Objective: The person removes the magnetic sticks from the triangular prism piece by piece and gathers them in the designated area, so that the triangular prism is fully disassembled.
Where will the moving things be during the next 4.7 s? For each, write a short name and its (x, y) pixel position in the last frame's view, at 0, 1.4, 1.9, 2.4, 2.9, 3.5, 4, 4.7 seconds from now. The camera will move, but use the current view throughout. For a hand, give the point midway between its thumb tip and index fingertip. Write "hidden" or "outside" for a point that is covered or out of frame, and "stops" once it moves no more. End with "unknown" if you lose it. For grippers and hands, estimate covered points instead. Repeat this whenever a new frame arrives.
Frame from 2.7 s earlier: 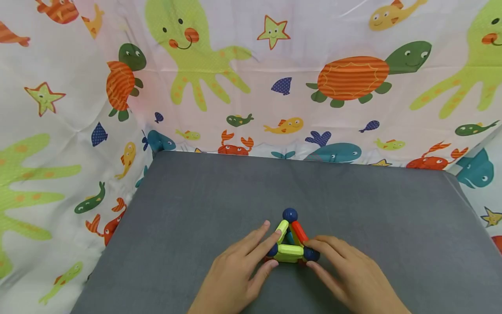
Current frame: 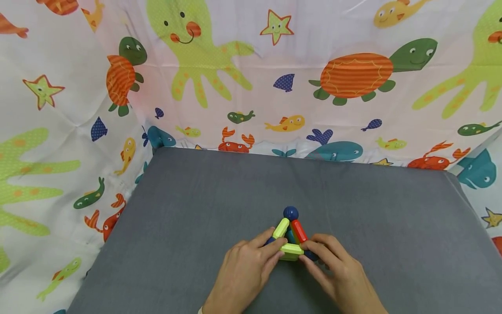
dark blue magnetic ball: (311, 253) (320, 254) (326, 259) (340, 249) (353, 216) (347, 181) (350, 172) (349, 172)
right hand: (302, 254) (314, 254) (314, 257) (321, 249) (344, 214) (344, 180) (348, 170) (344, 171)

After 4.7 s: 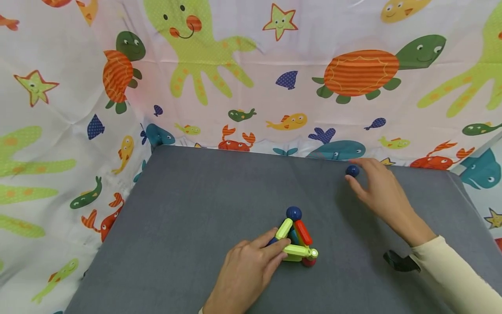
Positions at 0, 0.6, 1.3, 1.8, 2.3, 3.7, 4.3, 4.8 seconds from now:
short red magnetic stick: (304, 232) (304, 232) (305, 231) (312, 225) (314, 221) (324, 194) (324, 176) (323, 170)
right hand: (347, 171) (304, 221) (298, 221) (302, 219) (306, 219) (321, 196) (324, 178) (325, 171)

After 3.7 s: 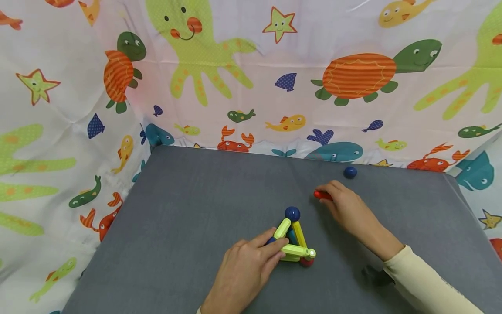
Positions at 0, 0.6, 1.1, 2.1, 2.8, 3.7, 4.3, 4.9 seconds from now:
short red magnetic stick: (322, 194) (322, 177) (322, 171) (326, 172) stops
short lime-green magnetic stick: (295, 250) (295, 250) (295, 250) (295, 250) (293, 250) (291, 251) (292, 249) (321, 217)
right hand: (319, 196) (322, 179) (323, 172) (313, 205) (288, 254) (282, 251) (281, 247) (312, 219)

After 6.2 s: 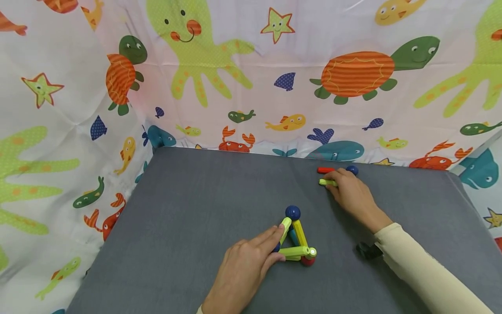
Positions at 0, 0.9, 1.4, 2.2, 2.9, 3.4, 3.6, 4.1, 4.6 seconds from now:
short lime-green magnetic stick: (312, 253) (312, 253) (312, 253) (314, 252) (323, 252) (327, 256) stops
right hand: (326, 184) (327, 180) (328, 198) (309, 255) (325, 252) (322, 259) (316, 259) stops

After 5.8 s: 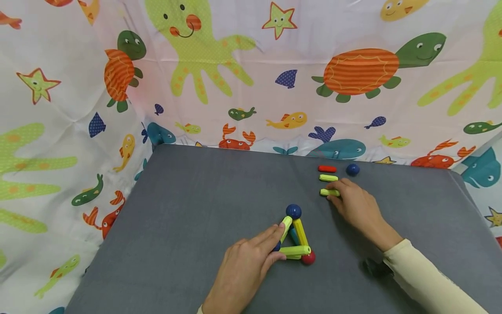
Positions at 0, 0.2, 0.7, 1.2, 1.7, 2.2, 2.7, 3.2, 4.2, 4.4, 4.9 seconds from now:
long lime-green magnetic stick: (295, 250) (295, 250) (295, 250) (295, 250) (295, 250) (295, 255) (295, 266) (293, 270) (303, 263) (318, 254) (362, 218)
right hand: (328, 194) (328, 190) (328, 189) (331, 191) (312, 226) (291, 259) (282, 265) (282, 267) (296, 262) (311, 253) (355, 219)

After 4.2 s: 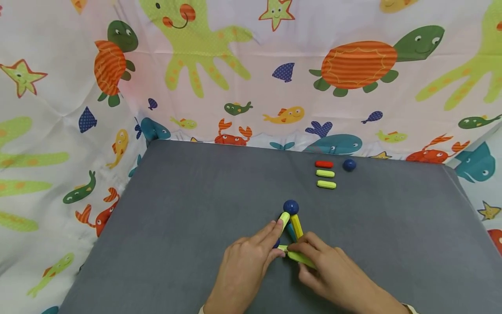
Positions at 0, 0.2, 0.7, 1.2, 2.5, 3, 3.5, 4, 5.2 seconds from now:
long lime-green magnetic stick: (301, 258) (316, 249) (359, 213) (370, 189) (373, 170) (382, 173) stops
magnetic stick-and-ball prism: (289, 234) (289, 234) (289, 234) (289, 234) (289, 234) (289, 234) (292, 237) (290, 249) (287, 250)
right hand: (294, 258) (309, 249) (352, 214) (365, 190) (368, 170) (333, 176) (296, 214) (306, 235) (306, 244)

